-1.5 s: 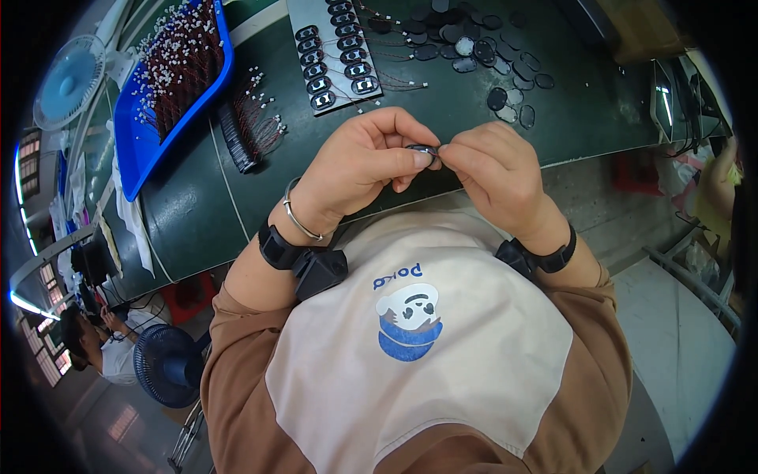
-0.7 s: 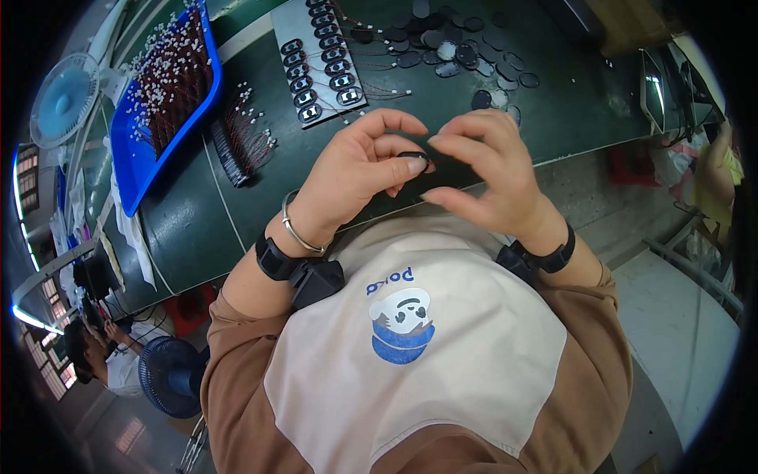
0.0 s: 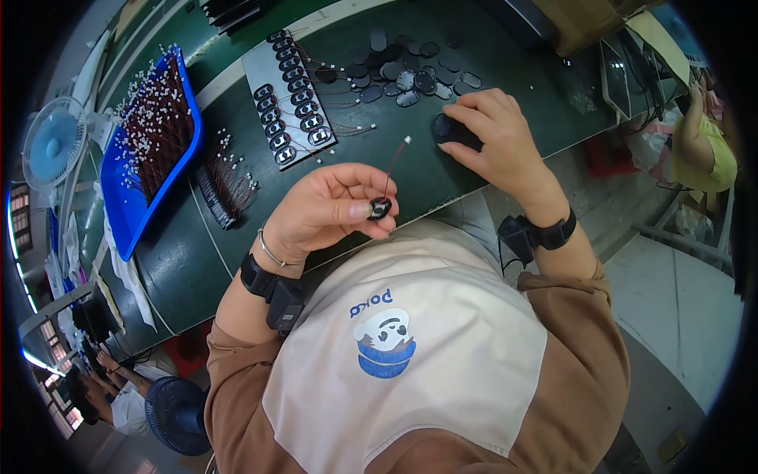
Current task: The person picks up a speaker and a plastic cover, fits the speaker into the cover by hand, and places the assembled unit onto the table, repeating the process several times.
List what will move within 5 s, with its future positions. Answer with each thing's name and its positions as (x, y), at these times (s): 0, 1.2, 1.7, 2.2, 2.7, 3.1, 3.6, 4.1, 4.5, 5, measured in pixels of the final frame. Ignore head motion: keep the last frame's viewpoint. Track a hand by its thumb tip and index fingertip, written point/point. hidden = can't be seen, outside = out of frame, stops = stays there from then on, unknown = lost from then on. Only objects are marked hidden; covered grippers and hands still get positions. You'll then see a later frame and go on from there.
small black oval wired speaker: (379, 209) (388, 166) (385, 166) (367, 159) (372, 158) (373, 158) (373, 157) (376, 157) (368, 161) (382, 177)
black oval plastic cover: (442, 127) (402, 161) (398, 162) (406, 153) (376, 157) (376, 157) (376, 156) (377, 157) (369, 160) (381, 176)
left hand: (365, 202)/(388, 185) (379, 174)/(391, 149) (373, 171)/(386, 148) (360, 166)/(374, 144) (352, 155)/(367, 142) (355, 155)/(366, 142) (355, 155)/(367, 140) (359, 156)/(368, 142) (368, 171)/(369, 151) (376, 186)/(372, 169)
right hand: (452, 144)/(450, 115) (403, 150)/(404, 150) (405, 162)/(393, 139) (412, 181)/(399, 141) (383, 181)/(371, 138) (384, 176)/(374, 140) (384, 177)/(373, 141) (385, 176)/(377, 141) (382, 178)/(376, 149) (385, 179)/(389, 168)

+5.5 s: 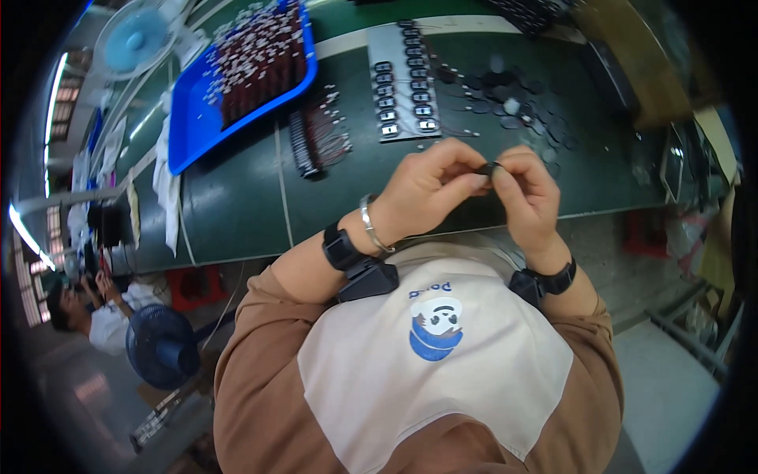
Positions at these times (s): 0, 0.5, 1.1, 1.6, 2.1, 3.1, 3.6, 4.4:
small black oval wired speaker: (487, 172) (454, 202) (312, 177) hidden hidden hidden hidden hidden
black oval plastic cover: (487, 171) (454, 202) (312, 177) hidden hidden hidden hidden hidden
stack of black wired speakers: (303, 145) (303, 145) (303, 145) (295, 135) (287, 126) (208, 105) (227, 105) hidden
left hand: (476, 182)/(478, 168) (442, 213)/(440, 200) (307, 192)/(298, 166) (334, 139)/(337, 92) (320, 142)/(323, 131) (199, 84)/(197, 77) (219, 76)/(217, 69) (183, 88)/(183, 88)
right hand: (491, 174)/(497, 174) (464, 198)/(466, 197) (499, 182)/(499, 178) (503, 183)/(502, 181) (500, 182)/(500, 181) (507, 175)/(506, 174) (508, 171)/(509, 173) (546, 176)/(548, 169)

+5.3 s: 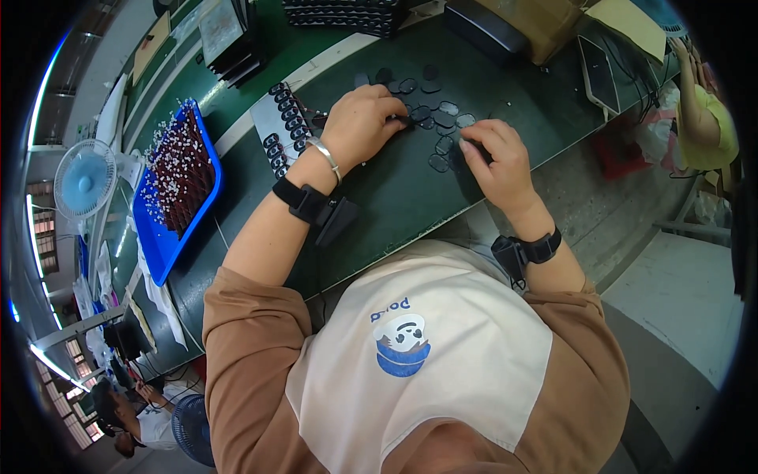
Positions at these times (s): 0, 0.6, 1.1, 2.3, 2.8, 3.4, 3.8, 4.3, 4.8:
left hand: (398, 122)/(401, 109) (377, 178)/(382, 169) (381, 159)/(383, 142) (366, 142)/(365, 141) (363, 134)/(369, 130) (381, 129)/(383, 128) (387, 135)/(382, 137) (392, 132)/(387, 132) (394, 129)/(395, 126)
right hand: (468, 145)/(468, 133) (399, 121)/(392, 106) (402, 120)/(395, 107) (403, 145)/(402, 141) (413, 136)/(410, 132) (424, 118)/(416, 105) (414, 122)/(415, 118) (418, 123)/(418, 119) (424, 103)/(420, 99)

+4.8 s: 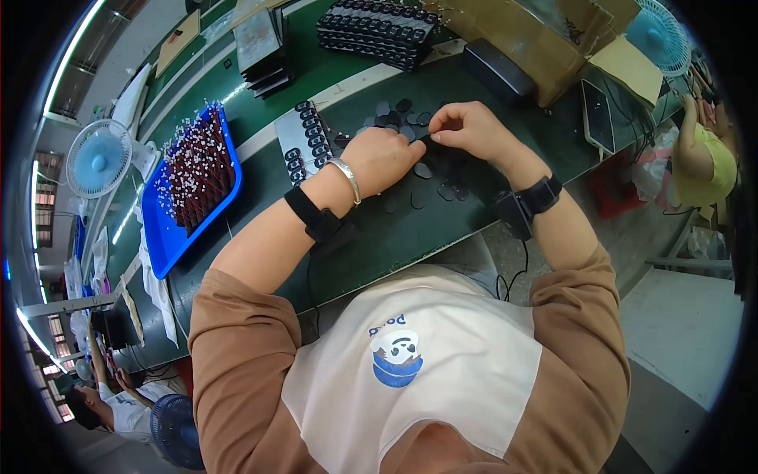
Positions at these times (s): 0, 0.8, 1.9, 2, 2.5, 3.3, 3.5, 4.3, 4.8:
left hand: (406, 157)/(407, 155) (397, 154)/(403, 146) (439, 247)/(448, 219) (434, 256)/(445, 233) (441, 235)/(448, 228) (461, 229)/(459, 192) (457, 230)/(461, 208) (452, 186)/(458, 178) (450, 186)/(462, 164)
right hand: (435, 136)/(433, 131) (446, 147)/(441, 137) (483, 205)/(486, 178) (471, 233)/(469, 205) (486, 208)/(487, 202) (475, 196)/(473, 170) (483, 213)/(477, 190) (483, 201)/(481, 188) (486, 206)/(487, 192)

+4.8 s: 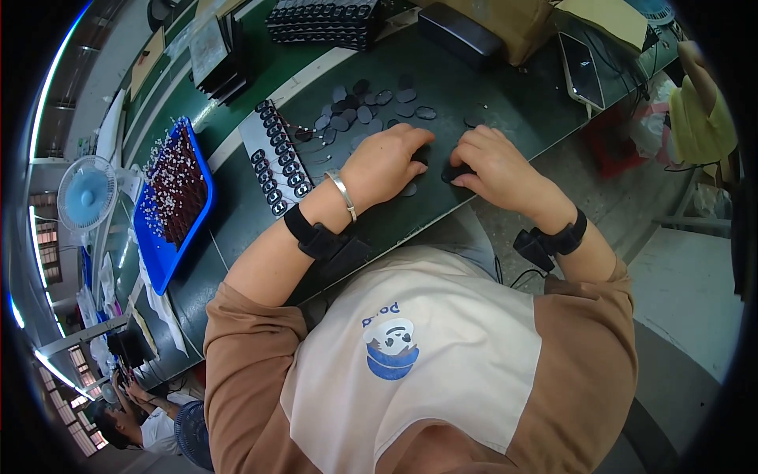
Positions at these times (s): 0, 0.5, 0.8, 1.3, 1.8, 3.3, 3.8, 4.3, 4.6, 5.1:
left hand: (420, 165)/(430, 140) (396, 154)/(399, 137) (405, 143)/(406, 129) (405, 143)/(399, 144) (425, 149)/(415, 147) (393, 123)/(394, 123) (392, 129)/(408, 125) (404, 125)/(409, 123) (407, 124)/(410, 122) (380, 124)/(390, 116)
right hand: (463, 181)/(461, 166) (458, 164)/(454, 155) (448, 165)/(443, 144) (447, 128)/(441, 109) (436, 116)/(433, 112) (426, 82)/(412, 74) (420, 87)/(414, 84) (423, 86)/(424, 85) (424, 73)/(427, 77) (437, 81)/(452, 75)

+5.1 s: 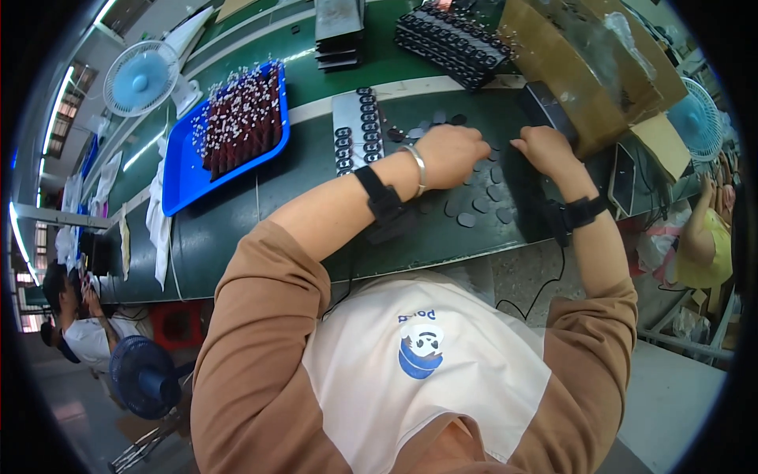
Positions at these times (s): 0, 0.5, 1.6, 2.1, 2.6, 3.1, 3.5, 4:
small black oval wired speaker: (342, 133) (341, 132) (413, 206) (414, 220) (412, 224) (413, 223) stops
left hand: (463, 158)/(472, 156) (342, 135)/(349, 124) (408, 206)/(415, 199) (412, 215)/(417, 209) (412, 226)/(421, 216) (415, 226)/(422, 216) stops
right hand: (513, 144)/(526, 144) (511, 164)/(521, 165) (416, 234)/(427, 194) (420, 236)/(422, 203) (434, 231)/(435, 225) (436, 234)/(435, 228) (442, 240)/(432, 228) (438, 235)/(435, 221)

